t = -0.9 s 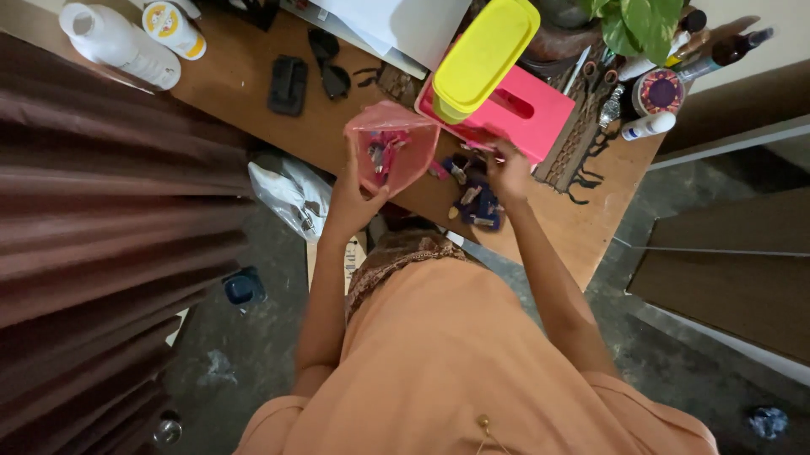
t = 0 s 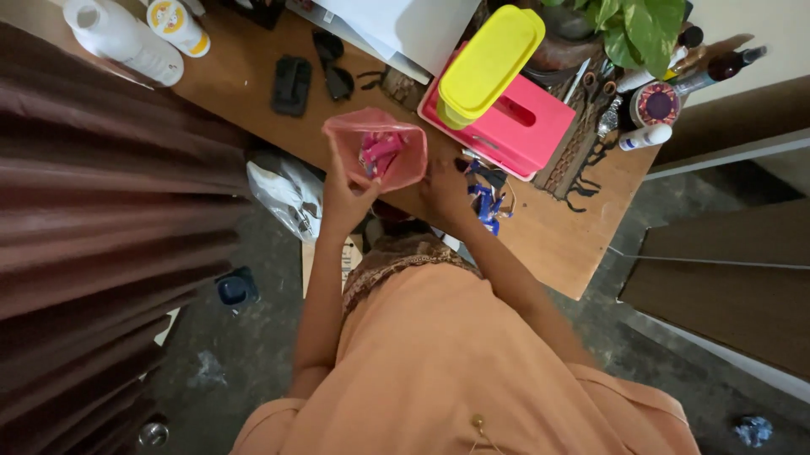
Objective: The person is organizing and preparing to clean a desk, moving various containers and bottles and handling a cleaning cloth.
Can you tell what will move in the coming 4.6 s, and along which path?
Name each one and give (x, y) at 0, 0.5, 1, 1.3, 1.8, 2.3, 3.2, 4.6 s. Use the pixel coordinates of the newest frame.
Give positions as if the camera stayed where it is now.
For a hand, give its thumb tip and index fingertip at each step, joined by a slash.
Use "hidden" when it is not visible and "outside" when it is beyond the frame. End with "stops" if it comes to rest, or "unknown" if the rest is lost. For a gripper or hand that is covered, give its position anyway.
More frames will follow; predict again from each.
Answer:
translucent pink zip bag: (377, 149) (388, 148) (380, 151) (385, 154) (393, 155) stops
pink clothes peg: (411, 162) (391, 154) hidden hidden hidden hidden hidden hidden
bunch of blue clothes pegs: (485, 202) (485, 202) (485, 202) (470, 182) (480, 180) (449, 181) (404, 170) (378, 173)
single blue clothes peg: hidden hidden hidden hidden hidden (503, 225) (484, 221) hidden
left hand: (377, 181)/(324, 132) (395, 182)/(350, 122) (377, 178)/(334, 128) (381, 183)/(342, 129) (392, 185)/(351, 131) (406, 187)/(365, 126) (393, 192)/(350, 131) (389, 190)/(347, 131)
right hand: (422, 182)/(428, 176) (401, 162)/(401, 144) (453, 216)/(476, 174) (442, 210)/(453, 178) (462, 187)/(467, 179) (438, 154)/(440, 149) (495, 216)/(498, 204) (446, 147)/(448, 148)

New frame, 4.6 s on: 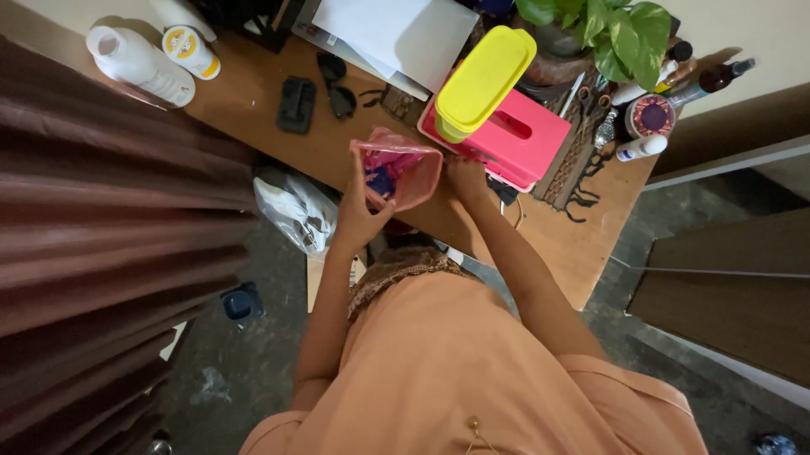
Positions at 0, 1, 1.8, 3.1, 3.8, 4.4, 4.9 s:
translucent pink zip bag: (399, 169) (395, 174) (411, 168) (416, 166) stops
yellow lidded plastic container: (483, 81) (483, 81) (430, 66) (181, 51) stops
black rectangular case: (296, 104) (296, 104) (296, 104) (296, 104) (296, 104) (297, 91) (204, 40)
left hand: (393, 203)/(352, 147) (396, 206)/(354, 153) (404, 184)/(366, 131) (211, 94)/(152, 99) (251, 101)/(204, 103) (307, 100)/(275, 78) (214, 53)/(176, 19)
right hand: (449, 162)/(451, 163) (488, 133)/(485, 136) (449, 91)/(446, 106) (421, 183)/(416, 182) (421, 193)/(416, 189) (428, 201)/(427, 198) (426, 194)/(421, 196)

